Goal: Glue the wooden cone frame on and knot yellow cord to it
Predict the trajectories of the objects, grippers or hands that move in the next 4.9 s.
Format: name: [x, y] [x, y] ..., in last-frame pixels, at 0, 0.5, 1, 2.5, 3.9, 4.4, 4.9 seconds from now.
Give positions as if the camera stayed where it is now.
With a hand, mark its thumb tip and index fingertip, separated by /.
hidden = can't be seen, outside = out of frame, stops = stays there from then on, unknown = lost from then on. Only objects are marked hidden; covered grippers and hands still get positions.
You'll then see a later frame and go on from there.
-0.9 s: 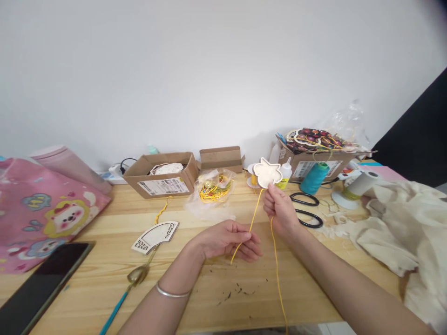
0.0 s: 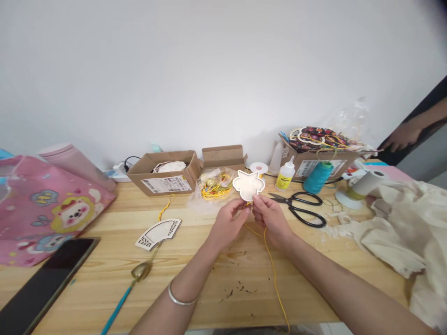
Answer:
flower-shaped wooden ornament: [249, 185] [245, 194] [246, 198] stops
long yellow cord: [269, 253] [269, 252] [279, 251] [272, 245] [274, 249] stops
left hand: [250, 211]/[254, 203] [244, 208]/[249, 214] [246, 207]/[249, 214] [244, 204]/[247, 207] [244, 205]/[245, 206] [246, 206]/[250, 207] [244, 207]/[249, 211]
right hand: [255, 195]/[258, 208] [250, 198]/[249, 211] [248, 205]/[245, 210] [255, 197]/[247, 205] [247, 207]/[244, 208] stops

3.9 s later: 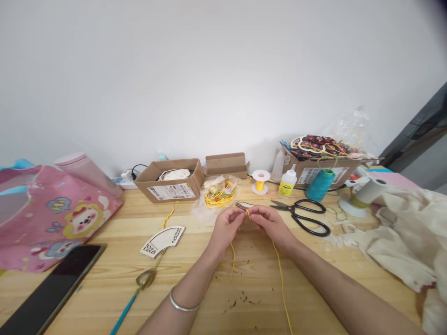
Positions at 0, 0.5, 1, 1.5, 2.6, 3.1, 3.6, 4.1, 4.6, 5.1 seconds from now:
left hand: [247, 213]/[248, 214] [249, 214]/[253, 215] [247, 215]/[252, 219] [245, 214]/[250, 218] [245, 216]/[249, 214] [246, 218]/[251, 227] [247, 217]/[255, 215] [249, 219]/[256, 214] [249, 217]/[248, 219] [246, 217]/[245, 218]

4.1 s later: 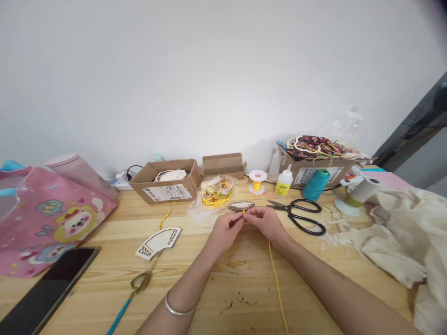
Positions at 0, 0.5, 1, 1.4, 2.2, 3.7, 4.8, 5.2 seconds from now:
long yellow cord: [272, 258] [271, 258] [268, 256] [267, 256] [260, 257] [255, 259] [252, 266] [253, 266]
left hand: [246, 219]/[253, 215] [245, 218]/[245, 219] [243, 218]/[241, 219] [244, 218]/[239, 219] [244, 216]/[239, 216] [239, 212]/[235, 210] stops
right hand: [243, 215]/[243, 219] [245, 213]/[246, 217] [244, 214]/[245, 218] [244, 215]/[246, 219] [245, 213]/[248, 217] [258, 205]/[256, 207] [290, 235]/[289, 233] [302, 216]/[299, 214]

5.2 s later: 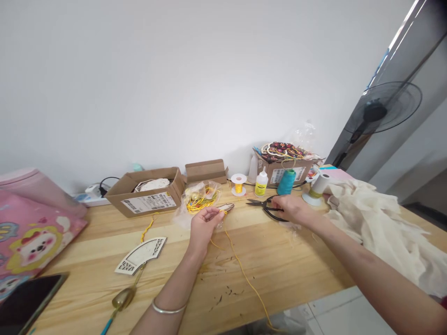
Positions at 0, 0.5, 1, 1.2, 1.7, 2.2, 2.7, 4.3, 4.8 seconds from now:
long yellow cord: [238, 260] [238, 259] [239, 260] [239, 260] [239, 260] [239, 260] [238, 258] [239, 256] [253, 248]
left hand: [224, 213]/[219, 210] [225, 214]/[220, 211] [224, 213]/[219, 210] [224, 212]/[219, 210] [224, 212]/[219, 210] [225, 213]/[220, 210] [224, 213]/[219, 211] [224, 216]/[219, 212] [229, 223]/[225, 219]
right hand: [278, 210]/[275, 209] [277, 209]/[274, 209] [283, 226]/[268, 210] [285, 223]/[271, 211] [284, 211]/[275, 207] [311, 243]/[298, 230] [294, 221]/[283, 220] [231, 213]/[236, 224] [229, 210]/[233, 219]

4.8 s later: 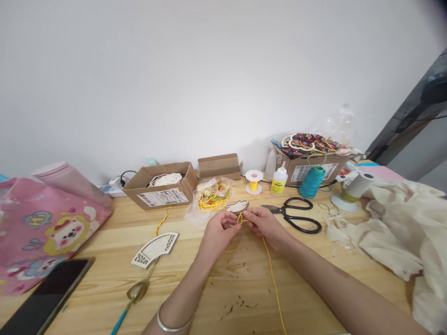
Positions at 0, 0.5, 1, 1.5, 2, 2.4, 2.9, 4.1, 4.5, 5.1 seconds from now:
long yellow cord: [269, 257] [275, 259] [279, 262] [279, 264] [277, 264] [277, 264] [277, 264] [277, 265] [277, 264] [272, 264]
left hand: [242, 225]/[238, 220] [243, 221]/[244, 216] [240, 220]/[243, 220] [242, 221]/[246, 226] [240, 218]/[245, 227] [238, 217]/[243, 219] [237, 216]/[238, 216] [239, 219]/[242, 229] [239, 219]/[240, 233] [239, 218]/[242, 227]
right hand: [242, 211]/[247, 221] [243, 216]/[240, 218] [248, 211]/[247, 215] [246, 211]/[244, 216] [245, 212]/[241, 217] [246, 210]/[244, 213] [243, 212]/[242, 216] [245, 209]/[242, 216] [250, 205]/[246, 214] [243, 217]/[235, 214]

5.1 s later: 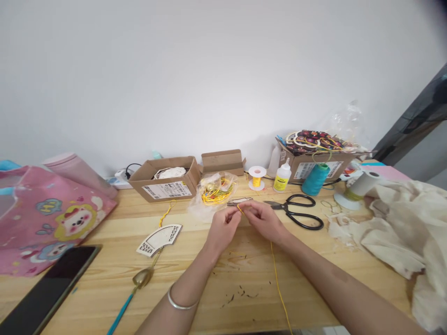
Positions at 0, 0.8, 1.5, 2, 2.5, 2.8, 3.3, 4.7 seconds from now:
long yellow cord: [273, 257] [276, 259] [273, 259] [264, 261] [274, 250] [283, 257] [290, 262] [282, 261]
left hand: [241, 212]/[244, 221] [243, 211]/[248, 219] [241, 213]/[241, 198] [244, 214]/[243, 198] [238, 216]/[238, 200] [240, 219]/[241, 201] [243, 218]/[245, 204] [242, 213]/[246, 215]
right hand: [245, 211]/[238, 208] [246, 213]/[244, 216] [247, 213]/[243, 219] [248, 208]/[248, 218] [308, 259]/[302, 279] [245, 217]/[252, 216] [246, 220]/[246, 225] [255, 201]/[253, 203]

